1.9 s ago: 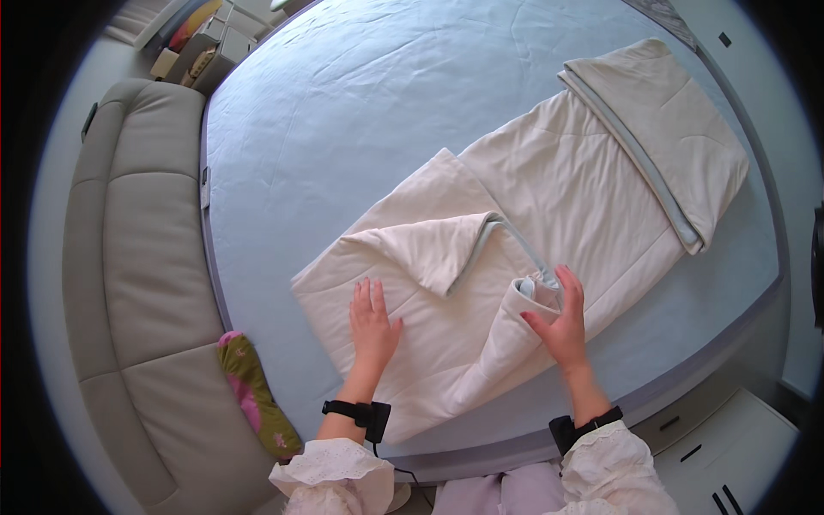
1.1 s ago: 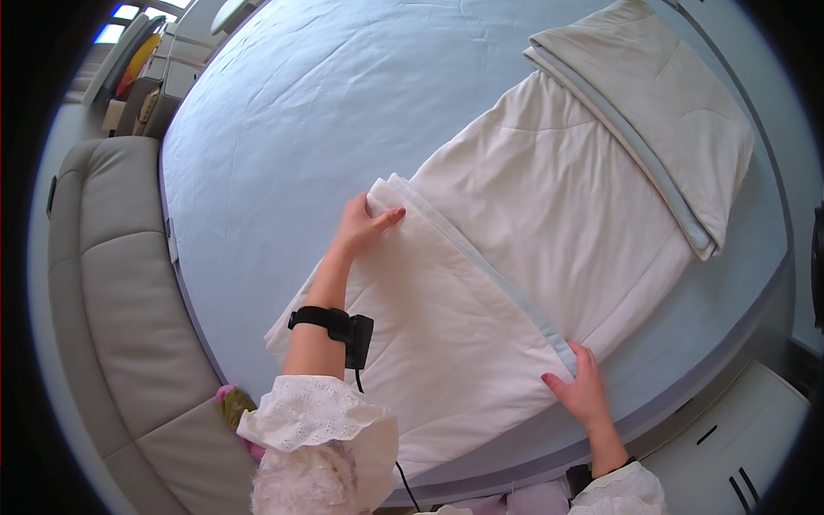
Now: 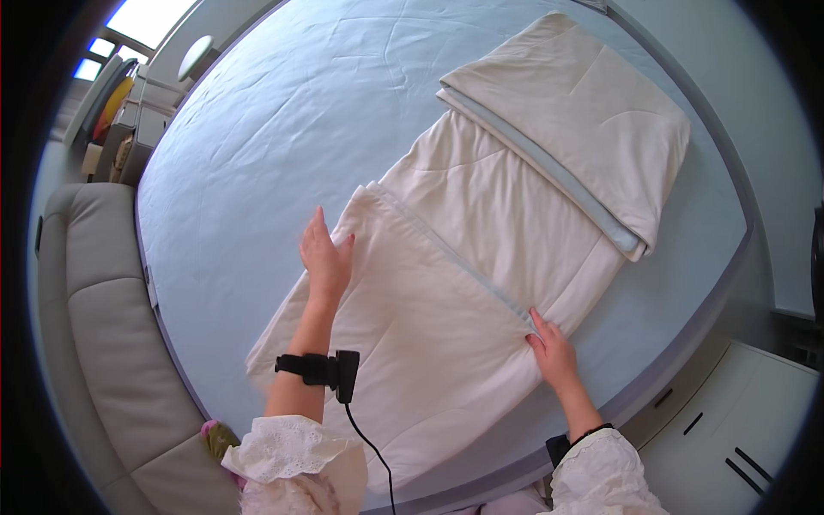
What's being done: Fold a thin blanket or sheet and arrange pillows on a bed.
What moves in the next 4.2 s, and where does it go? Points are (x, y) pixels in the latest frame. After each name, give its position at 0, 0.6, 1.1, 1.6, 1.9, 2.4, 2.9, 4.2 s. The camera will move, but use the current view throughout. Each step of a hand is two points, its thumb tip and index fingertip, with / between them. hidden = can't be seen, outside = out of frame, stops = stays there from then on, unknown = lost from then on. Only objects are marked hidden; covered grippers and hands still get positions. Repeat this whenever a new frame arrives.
cream blanket: (476, 245) (460, 276) (462, 285) (481, 252) (495, 239) (511, 188) (498, 190) (474, 237)
left hand: (349, 241)/(319, 211) (351, 445)/(335, 446) (365, 457)/(351, 444) (307, 486)/(294, 487) (401, 332)/(375, 328) (483, 108)/(449, 129) (481, 103)/(456, 109) (527, 271)/(495, 245)
right hand: (529, 340)/(533, 313) (544, 358)/(564, 342) (479, 391)/(499, 373) (505, 458)/(502, 454) (626, 259)/(633, 225) (592, 248)/(591, 207) (619, 221)/(600, 194) (607, 245)/(595, 203)

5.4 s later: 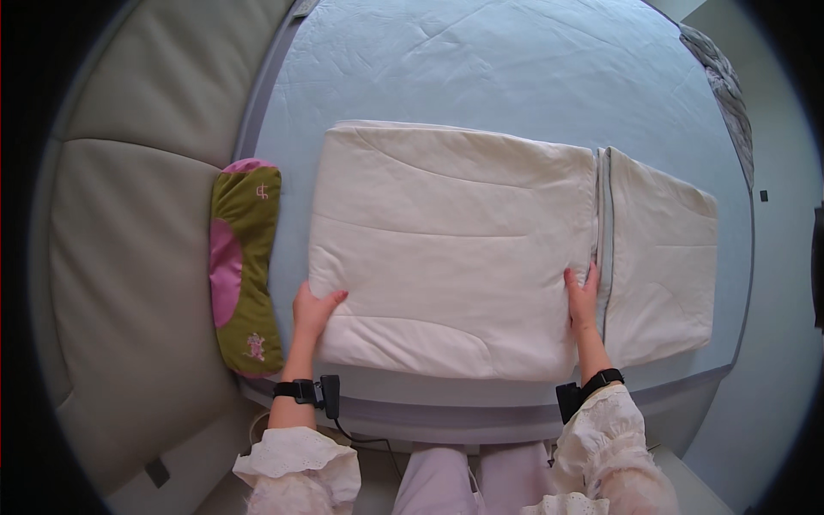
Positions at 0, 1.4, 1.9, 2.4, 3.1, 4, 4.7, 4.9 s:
cream blanket: (521, 251) (684, 275) (697, 279) (686, 274) (683, 272) (679, 285) (676, 293) (695, 294)
left hand: (340, 290)/(318, 284) (748, 349)/(730, 267) (641, 308)/(638, 276) (588, 281)/(551, 272) (582, 311)/(558, 304) (580, 370)/(568, 346) (565, 324)/(538, 312) (615, 326)/(595, 307)
right hand: (568, 270)/(588, 259) (544, 339)/(547, 312) (697, 349)/(689, 332) (708, 276)/(708, 268) (706, 325)/(707, 314) (695, 340)/(692, 331) (684, 345)/(687, 331) (701, 339)/(699, 324)

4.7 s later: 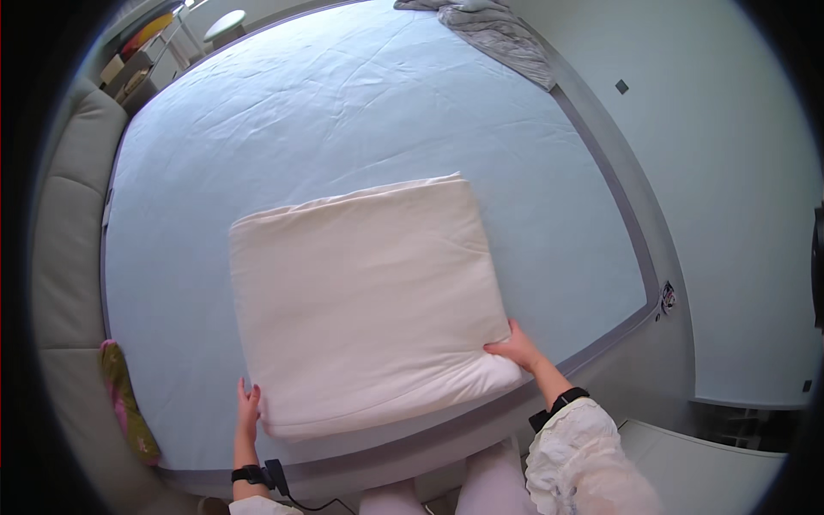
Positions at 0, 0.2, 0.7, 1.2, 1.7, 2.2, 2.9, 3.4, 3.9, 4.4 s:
cream blanket: (369, 309) (411, 291) (559, 280) (571, 271) (584, 291) stops
green and pink pillow: (126, 404) (126, 404) (126, 404) (126, 404) (126, 404) (126, 404) (130, 405) (157, 423) (139, 416) (132, 363)
left hand: (259, 391)/(253, 385) (309, 377)/(290, 365) (519, 355)/(474, 344) (540, 380)/(497, 362) (297, 470)/(285, 465) outside (157, 446)/(150, 447) (196, 495)/(175, 479) (163, 463)/(156, 444) (154, 432)/(149, 426)
right hand: (485, 347)/(500, 321) (516, 324)/(518, 301) (646, 300)/(642, 299) (575, 292)/(589, 264) (392, 450)/(389, 429) (338, 466)/(338, 430) (165, 409)/(168, 399) (166, 405)/(179, 402) (131, 395)/(135, 381) (187, 407)/(175, 387)

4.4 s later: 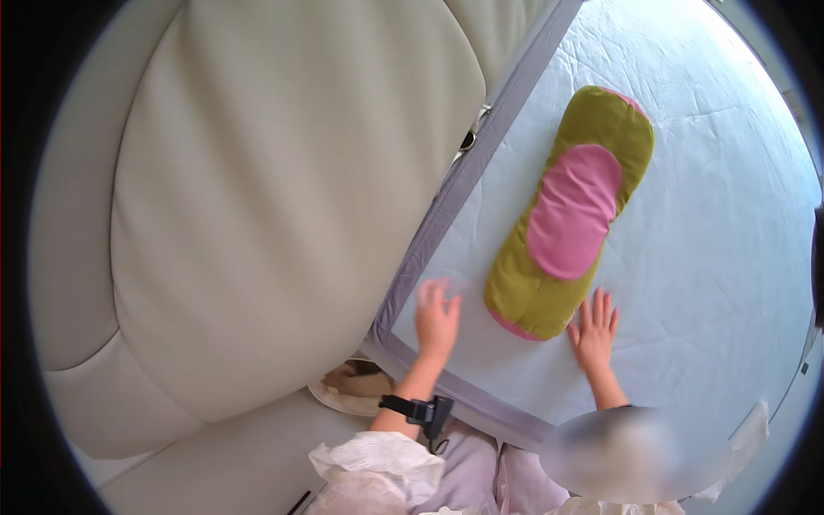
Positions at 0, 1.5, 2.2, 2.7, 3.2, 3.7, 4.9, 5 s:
left hand: (465, 299)/(448, 276) (458, 398)/(459, 397) (595, 496)/(595, 493) outside outside (713, 494)/(717, 486) (731, 488)/(731, 481) (732, 488)/(730, 482)
right hand: (576, 322)/(590, 291) (497, 390)/(494, 390) (603, 490)/(600, 487) outside outside outside outside (728, 514)/(729, 513)

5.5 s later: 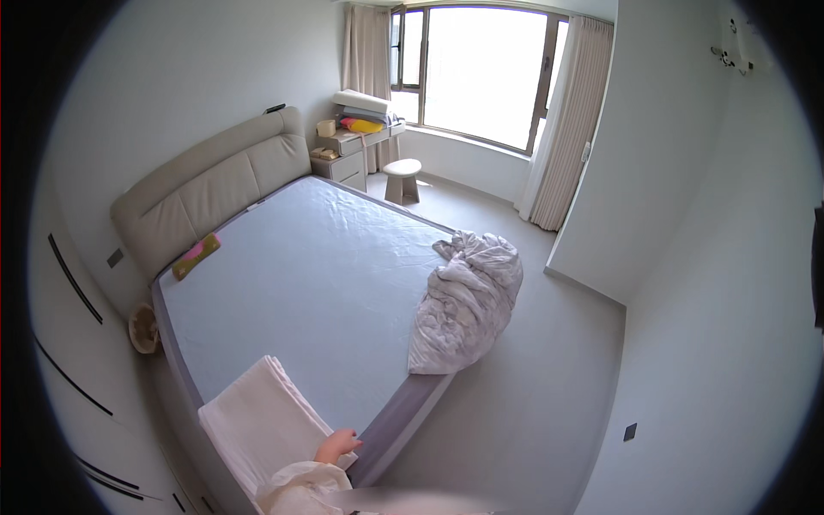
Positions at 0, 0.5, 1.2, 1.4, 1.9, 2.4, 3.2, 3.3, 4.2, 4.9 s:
white foam pillow: (362, 102) (362, 102) (362, 102) (362, 102) (362, 102) (362, 102) (362, 102) (362, 102) (365, 107) (387, 135)
left hand: (364, 445)/(356, 437) (466, 375)/(455, 372) (501, 266)/(492, 268) (506, 249)/(497, 252) (480, 248)/(474, 256) (443, 195)/(437, 200) (391, 162)/(385, 165) (384, 152)/(377, 154) (370, 106)/(361, 112) (415, 137)/(408, 146)
right hand: outside (642, 430)/(644, 425) (577, 279)/(576, 278) (565, 262)/(563, 262) (542, 201)/(540, 202) (523, 196)/(523, 198) (443, 144)/(442, 146) (443, 145)/(442, 147) (378, 102)/(372, 106) (401, 123)/(390, 122)

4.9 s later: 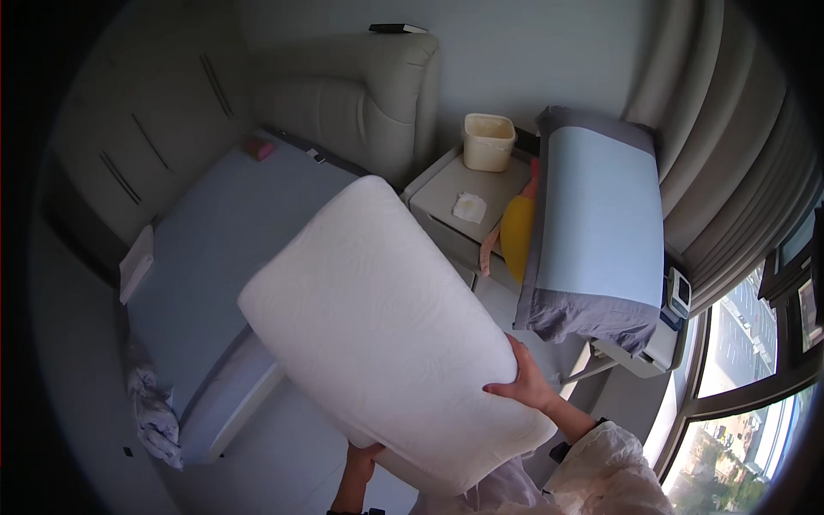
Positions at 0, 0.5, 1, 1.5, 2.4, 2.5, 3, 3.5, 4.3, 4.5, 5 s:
white foam pillow: (393, 337) (427, 389) (414, 342) stops
blue pillow with gray border: (596, 225) (596, 225) (596, 225) (588, 221) (429, 313) (355, 355) (267, 406) (252, 228) (267, 191) stops
yellow and pink plush toy: (519, 232) (519, 232) (519, 232) (519, 232) (519, 232) (519, 232) (519, 232) (519, 232) (519, 232) (519, 232) (565, 208)
left hand: (386, 447)/(371, 418) (435, 452)/(406, 435) (426, 379)/(409, 371) (551, 252)/(530, 250) (332, 445)/(348, 421) (299, 467)/(310, 450) (228, 439)/(236, 429) (194, 250)/(198, 254) (234, 232)/(239, 236) (252, 211)/(256, 216) (261, 194)/(265, 196)
right hand: (490, 388)/(508, 331) (477, 406)/(481, 376) (604, 366)/(588, 353) (646, 242)/(636, 240) (528, 413)/(553, 348) (424, 422)/(448, 367) (275, 396)/(290, 371) (266, 184)/(272, 164) (442, 278)/(473, 299) (501, 245)/(548, 239) (584, 215)/(597, 216)

